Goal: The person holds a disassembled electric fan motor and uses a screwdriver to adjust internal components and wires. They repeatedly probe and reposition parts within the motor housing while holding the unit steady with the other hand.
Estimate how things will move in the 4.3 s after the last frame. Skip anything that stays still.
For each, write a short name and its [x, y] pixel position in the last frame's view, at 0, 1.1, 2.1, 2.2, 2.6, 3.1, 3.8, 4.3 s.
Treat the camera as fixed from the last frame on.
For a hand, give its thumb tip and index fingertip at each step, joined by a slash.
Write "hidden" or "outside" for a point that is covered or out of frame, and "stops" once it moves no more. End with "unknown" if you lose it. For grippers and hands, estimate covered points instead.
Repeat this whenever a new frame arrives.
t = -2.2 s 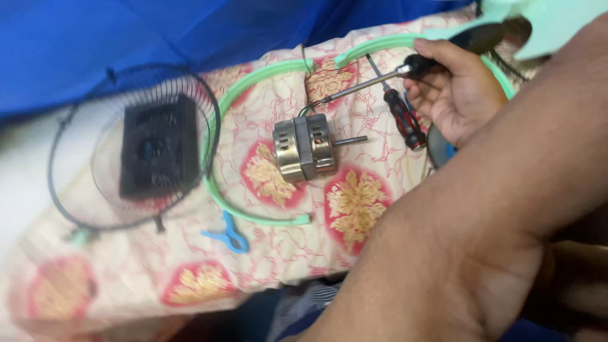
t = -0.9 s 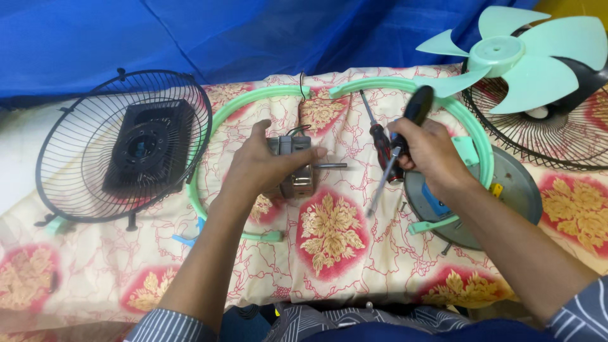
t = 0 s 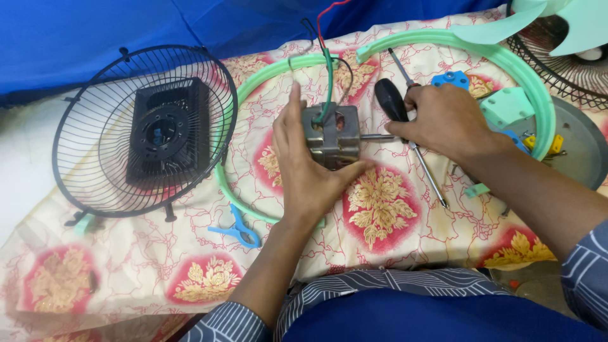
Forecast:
metal fan motor with wires: [331, 136] [341, 133] [339, 134] [341, 135] [337, 136] [316, 127] [323, 122] [331, 138]
left hand: [376, 167]/[291, 85] [368, 167]/[322, 101] [365, 169]/[319, 103] [365, 169]/[319, 103] [372, 167]/[295, 96] [290, 133]/[291, 99] [291, 120]/[326, 103] [319, 103]/[322, 114]
right hand: [391, 132]/[410, 109] [484, 135]/[508, 89] [505, 161]/[520, 151] [504, 163]/[521, 153] [509, 155]/[526, 147] [504, 124]/[524, 112] [391, 108]/[387, 109] [520, 169]/[532, 156]

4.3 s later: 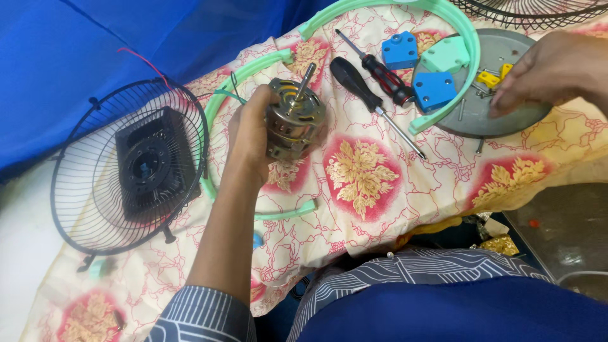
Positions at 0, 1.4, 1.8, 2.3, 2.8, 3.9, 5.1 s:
metal fan motor with wires: [293, 120] [308, 116] [305, 116] [306, 116] [295, 111] [297, 109] [299, 114]
long metal bolt: [462, 110] hidden hidden hidden [324, 107] hidden hidden
left hand: [271, 90]/[282, 101] [348, 149]/[266, 88] [340, 144]/[273, 94] [339, 147]/[278, 94] [324, 123]/[266, 103] [310, 121]/[305, 101] [279, 111]/[276, 102]
right hand: [489, 109]/[499, 94] [484, 99]/[501, 94] [490, 91]/[509, 93] [448, 53]/[464, 40] [347, 110]/[341, 104] [325, 112]/[314, 111] [323, 101]/[307, 84]

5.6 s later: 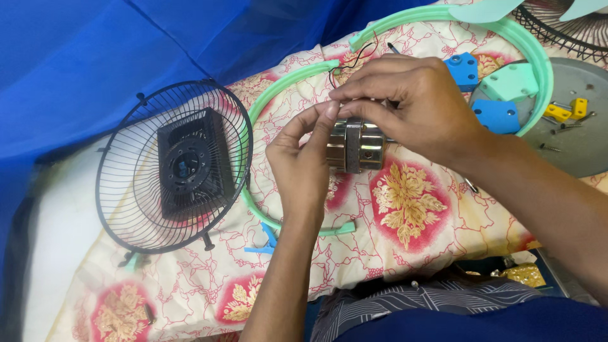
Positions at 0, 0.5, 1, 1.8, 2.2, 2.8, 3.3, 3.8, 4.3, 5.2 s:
metal fan motor with wires: [353, 145] [358, 144] [353, 139] [350, 139] [337, 137] [350, 136] [353, 136] [343, 136] [337, 138] [333, 134]
left hand: [331, 111]/[335, 109] [356, 137]/[349, 102] [367, 139]/[346, 105] [348, 122]/[325, 132] [348, 143]/[334, 114] [358, 147]/[364, 101] [371, 141]/[369, 122] [349, 140]/[341, 119] [341, 148]/[331, 121] [332, 143]/[328, 121]
right hand: [349, 110]/[337, 96] [357, 111]/[355, 99] [360, 109]/[361, 100] [393, 117]/[393, 117] [398, 115]/[398, 110] [364, 101]/[360, 92] [371, 94]/[373, 72] [351, 113]/[362, 93] [338, 111]/[347, 84] [338, 109]/[341, 88]

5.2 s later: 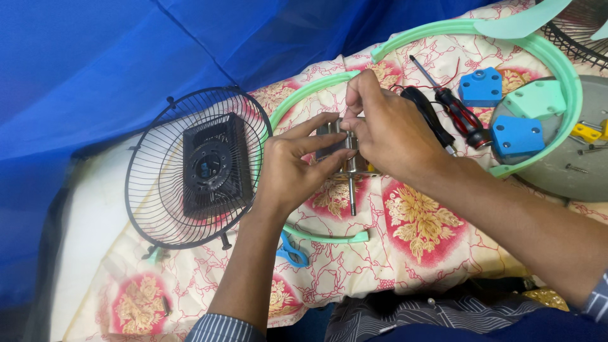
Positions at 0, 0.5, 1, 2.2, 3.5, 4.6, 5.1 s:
metal fan motor with wires: [347, 148] [346, 150] [344, 151] [342, 154] [334, 164] [338, 164] [383, 153]
left hand: [347, 155]/[344, 133] [344, 159]/[338, 137] [345, 159]/[339, 135] [341, 162]/[335, 138] [344, 170]/[316, 121] [333, 174]/[310, 135] [377, 151]/[379, 126]
right hand: [356, 121]/[358, 100] [351, 128]/[353, 113] [342, 126]/[348, 113] [346, 130]/[336, 112] [327, 145]/[322, 117] [317, 147]/[307, 122] [392, 125]/[384, 101]

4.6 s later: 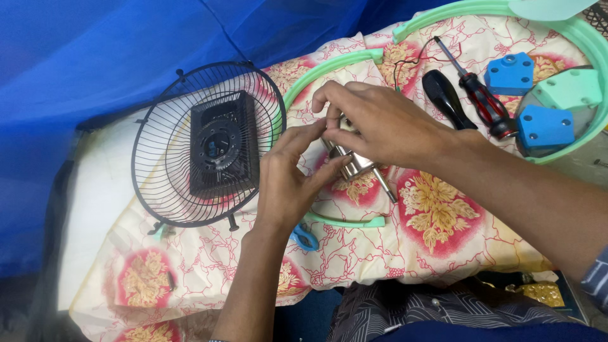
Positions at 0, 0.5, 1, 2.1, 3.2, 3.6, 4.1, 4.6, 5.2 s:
metal fan motor with wires: [352, 150] [402, 141] [409, 148] stops
left hand: [347, 160]/[325, 118] [396, 138]/[401, 112] [416, 165]/[422, 113] [417, 170]/[425, 128] [421, 163]/[431, 121] [419, 160]/[427, 122] [417, 163]/[431, 120] [418, 169]/[434, 120] [420, 170]/[434, 118]
right hand: [331, 131]/[323, 105] [413, 113]/[406, 86] [435, 142]/[427, 112] [440, 140]/[450, 116] [448, 140]/[446, 99] [434, 135]/[443, 92] [441, 131]/[449, 86] [442, 132]/[453, 114] [440, 142]/[437, 132]

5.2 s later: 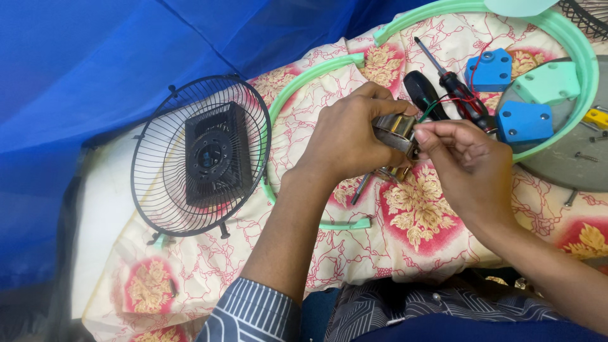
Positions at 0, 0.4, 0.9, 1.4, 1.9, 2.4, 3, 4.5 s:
right hand: [422, 137]/[420, 128] [425, 135]/[419, 129] [431, 135]/[427, 131] [434, 133]/[432, 128] [435, 130]/[423, 124] [433, 138]/[423, 123] [428, 135]/[418, 123] [424, 134]/[416, 124]

